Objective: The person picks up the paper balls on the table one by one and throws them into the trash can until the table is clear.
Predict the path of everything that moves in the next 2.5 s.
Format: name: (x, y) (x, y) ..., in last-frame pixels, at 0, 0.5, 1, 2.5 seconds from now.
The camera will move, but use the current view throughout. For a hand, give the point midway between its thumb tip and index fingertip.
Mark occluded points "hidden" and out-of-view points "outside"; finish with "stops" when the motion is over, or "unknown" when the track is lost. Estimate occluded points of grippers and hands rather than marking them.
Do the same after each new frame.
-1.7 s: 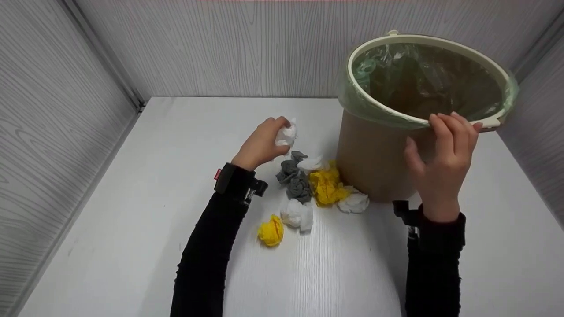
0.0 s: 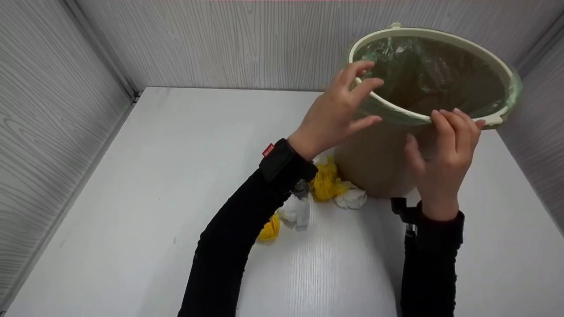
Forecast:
round yellow paper ball: (270, 229) (270, 229) (270, 229) (286, 208)
left hand: (376, 98) (326, 168) (292, 209) (285, 206)

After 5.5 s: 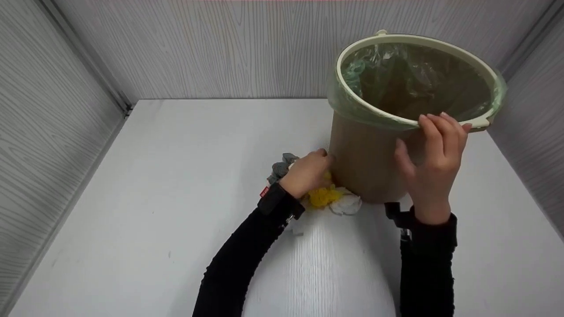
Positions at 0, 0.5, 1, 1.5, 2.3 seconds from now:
crumpled yellow paper ball: (324, 196) (330, 197) (333, 198) (338, 186) (337, 127)
left hand: (328, 169) (321, 192) (323, 194) (327, 187) (336, 133)

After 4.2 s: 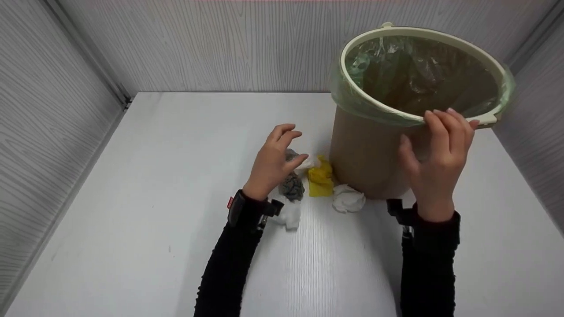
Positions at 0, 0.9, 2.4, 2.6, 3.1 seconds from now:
elongated gray paper wad: (290, 156) (284, 161) (300, 128) (317, 126) (361, 90)
left hand: (300, 141) (280, 159) (295, 136) (312, 135) (355, 101)

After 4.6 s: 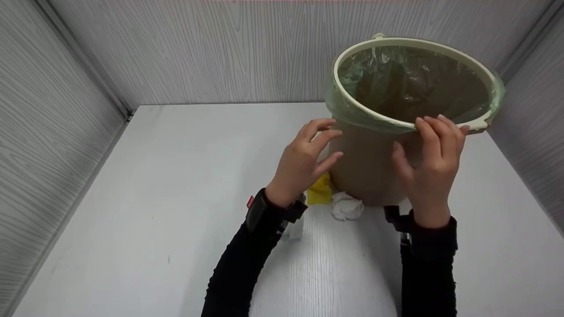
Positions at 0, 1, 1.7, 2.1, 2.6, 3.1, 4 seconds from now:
round gray paper ball: hidden (297, 194) (298, 196) (299, 189) (310, 178) (345, 160) (399, 86)
left hand: (338, 139) (300, 190) (296, 192) (299, 187) (314, 175) (347, 159) (402, 89)

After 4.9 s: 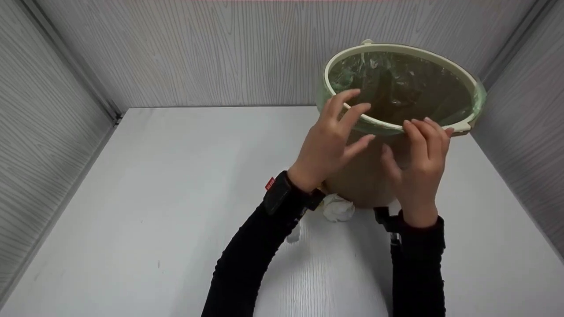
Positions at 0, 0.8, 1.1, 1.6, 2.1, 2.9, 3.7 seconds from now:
round white paper ball: (337, 209) (337, 209) (337, 209) (345, 211) (347, 217) (351, 201) (351, 121)
left hand: (367, 118) (314, 185) (328, 196) (342, 209) (342, 215) (344, 199) (343, 126)

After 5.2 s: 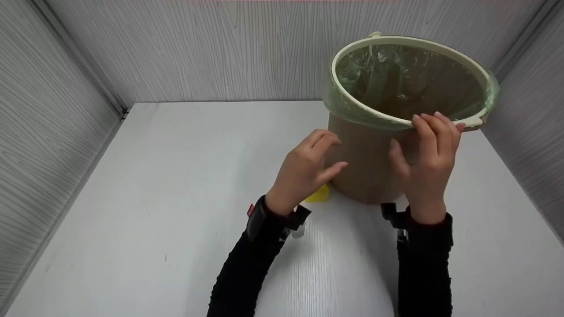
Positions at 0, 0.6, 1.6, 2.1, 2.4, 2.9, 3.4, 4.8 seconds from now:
large white paper ball: (298, 231) (298, 231) (288, 221) (294, 215) (308, 200) (353, 170) (402, 128) hidden
left hand: (339, 150) (311, 201) (283, 217) (289, 211) (306, 197) (351, 167) (399, 124) (332, 149)

